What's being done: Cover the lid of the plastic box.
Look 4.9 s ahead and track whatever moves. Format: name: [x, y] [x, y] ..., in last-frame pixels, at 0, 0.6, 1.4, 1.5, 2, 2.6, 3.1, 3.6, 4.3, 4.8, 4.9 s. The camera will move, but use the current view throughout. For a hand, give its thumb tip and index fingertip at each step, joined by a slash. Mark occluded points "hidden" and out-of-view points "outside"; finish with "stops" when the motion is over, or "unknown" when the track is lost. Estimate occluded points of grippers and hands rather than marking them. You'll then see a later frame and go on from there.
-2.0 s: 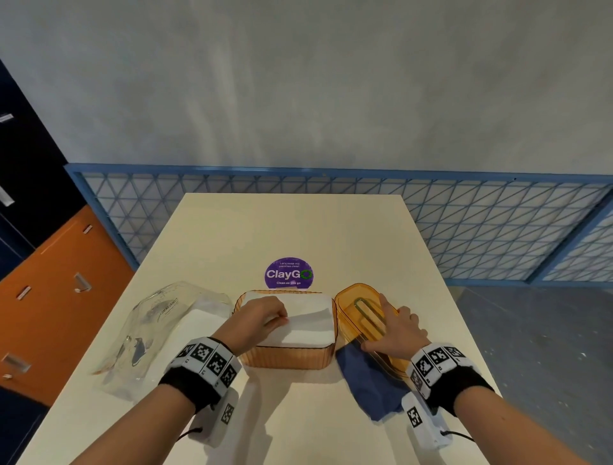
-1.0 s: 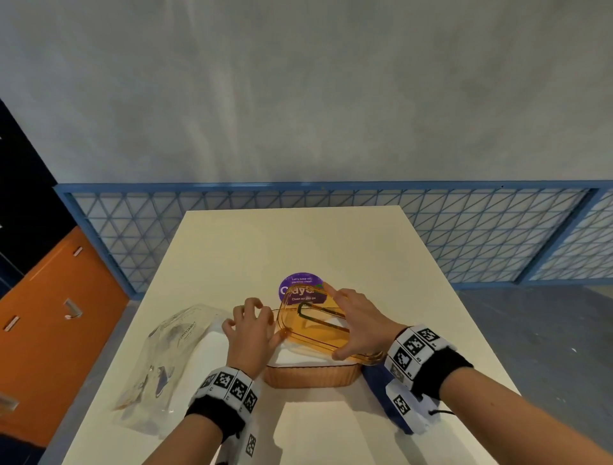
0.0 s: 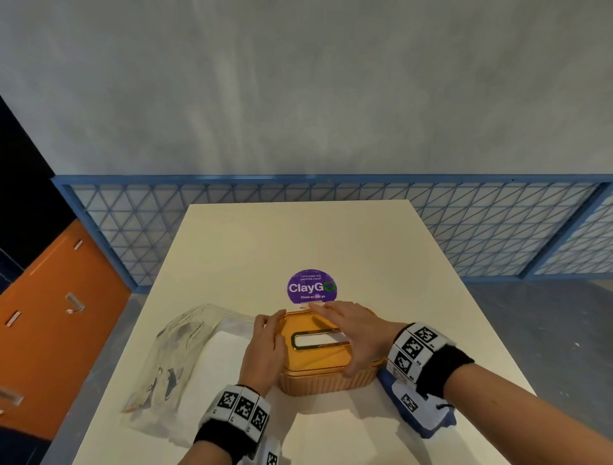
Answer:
white tissue sheet: [317, 339] [317, 339] [317, 339] [317, 339] [340, 335] [335, 331] [331, 334] [334, 332] [336, 331] [334, 324] [336, 326]
left hand: [277, 327]/[284, 307] [315, 319]/[310, 315] [320, 329]/[312, 329] [320, 328]/[316, 324] [323, 331]/[327, 318] [316, 317]/[317, 319] [312, 323]/[312, 322] [311, 323]/[308, 324] [313, 317]/[310, 320] [305, 308]/[304, 314] [307, 311]/[304, 317]
right hand: [340, 373]/[311, 302] [346, 331]/[345, 288] [350, 333]/[348, 297] [350, 332]/[347, 297] [334, 330]/[331, 327] [335, 322]/[329, 316] [332, 331]/[331, 325] [336, 320]/[342, 319] [339, 324]/[341, 322] [344, 314]/[346, 313] [345, 316]/[345, 312]

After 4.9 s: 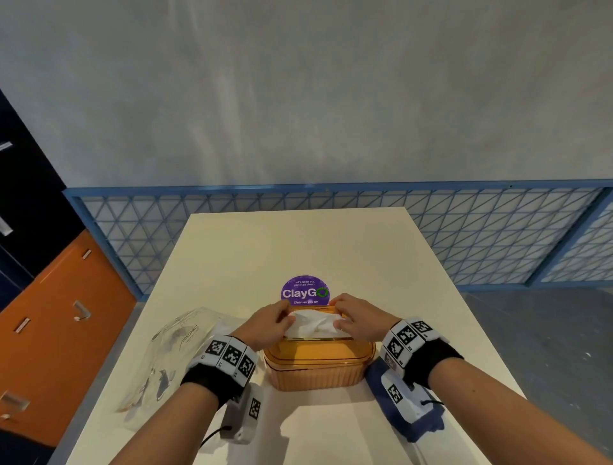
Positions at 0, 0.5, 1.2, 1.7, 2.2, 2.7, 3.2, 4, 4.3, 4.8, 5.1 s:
left hand: [294, 314]/[291, 320] [292, 326]/[299, 318] [313, 328]/[310, 306] [301, 323]/[299, 301] [300, 340]/[291, 336] [291, 320]/[290, 316] [287, 328]/[284, 329] [300, 333]/[292, 327] [292, 332]/[285, 328] [284, 322]/[282, 328] [286, 323]/[283, 327]

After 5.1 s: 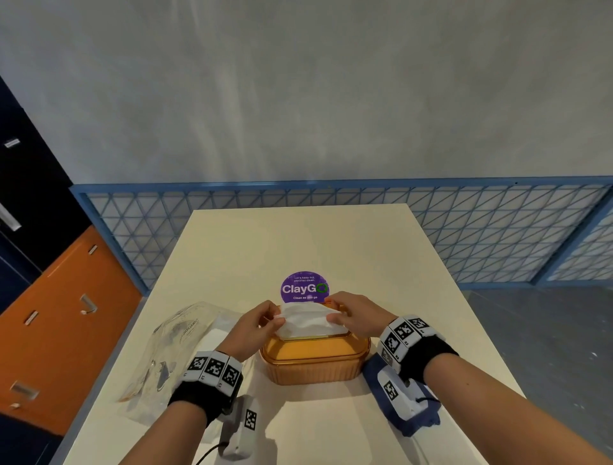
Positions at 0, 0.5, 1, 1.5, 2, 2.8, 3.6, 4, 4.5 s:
left hand: [284, 317]/[280, 321] [281, 317]/[276, 321] [287, 317]/[280, 321] [279, 314]/[277, 319] [280, 315]/[277, 323] [280, 316]/[277, 321] [279, 305]/[276, 318] [276, 304]/[273, 317] [274, 302]/[272, 317]
right hand: [328, 315]/[333, 316] [331, 320]/[331, 309] [336, 322]/[333, 309] [346, 312]/[348, 314] [352, 317]/[351, 317] [344, 317]/[341, 310] [346, 299]/[343, 308] [348, 299]/[348, 310] [351, 303]/[352, 312]

